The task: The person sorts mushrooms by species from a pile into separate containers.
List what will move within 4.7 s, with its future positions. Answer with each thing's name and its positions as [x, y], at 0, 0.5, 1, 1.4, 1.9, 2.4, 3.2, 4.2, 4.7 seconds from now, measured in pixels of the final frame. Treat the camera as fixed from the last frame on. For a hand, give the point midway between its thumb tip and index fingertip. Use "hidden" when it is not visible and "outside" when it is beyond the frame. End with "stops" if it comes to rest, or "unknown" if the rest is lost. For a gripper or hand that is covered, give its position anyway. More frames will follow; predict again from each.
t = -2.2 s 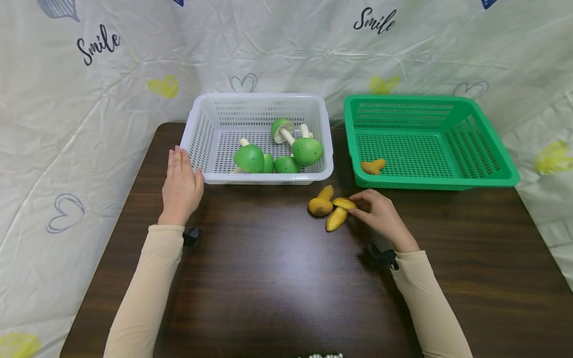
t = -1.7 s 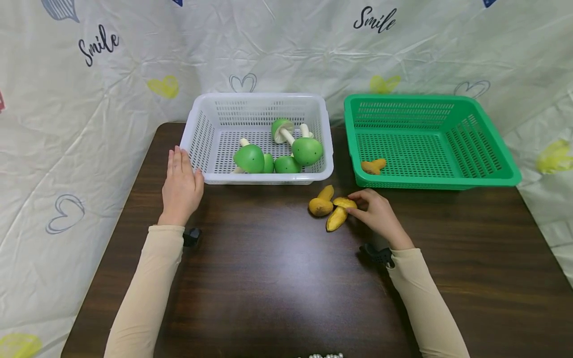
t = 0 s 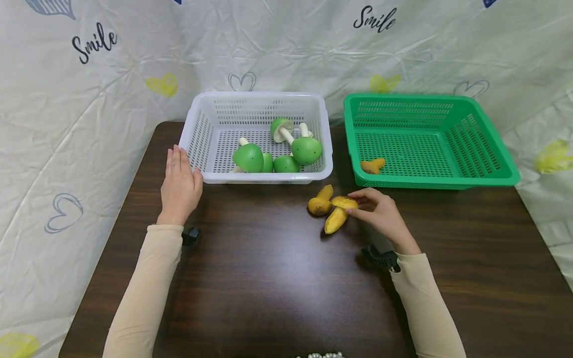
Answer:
yellow mushroom with long thick stem: [339, 214] [344, 210] [351, 205] [355, 202] [362, 193] [368, 185] [378, 168] [389, 159] [387, 162]
right hand: [355, 204] [362, 200] [371, 197] [376, 194] [385, 185] [390, 177] [400, 161] [412, 153] [410, 157]

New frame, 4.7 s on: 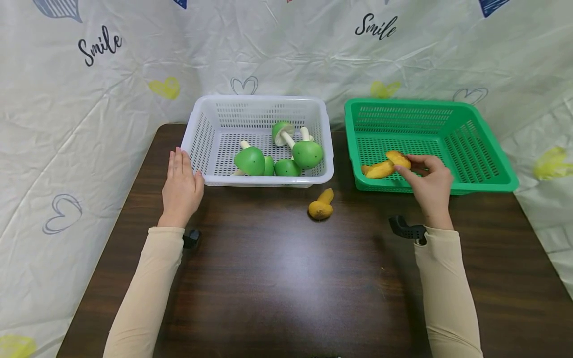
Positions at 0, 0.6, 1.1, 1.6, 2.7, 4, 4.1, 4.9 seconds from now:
right hand: [410, 161] [408, 164] [407, 166] [409, 166] [384, 182] [330, 208] stops

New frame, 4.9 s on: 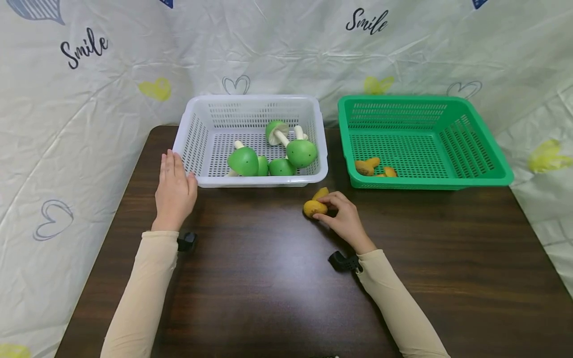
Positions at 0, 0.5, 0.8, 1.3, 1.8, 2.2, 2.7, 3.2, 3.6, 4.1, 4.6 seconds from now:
yellow mushroom with round cap: [316, 204] [317, 204] [316, 204] [315, 203] [317, 201] [320, 198] [329, 191] [354, 177] [368, 170] [378, 164] [387, 152]
right hand: [325, 210] [325, 210] [325, 210] [323, 210] [325, 209] [328, 208] [338, 202] [363, 189] [378, 182] [387, 174] [395, 157]

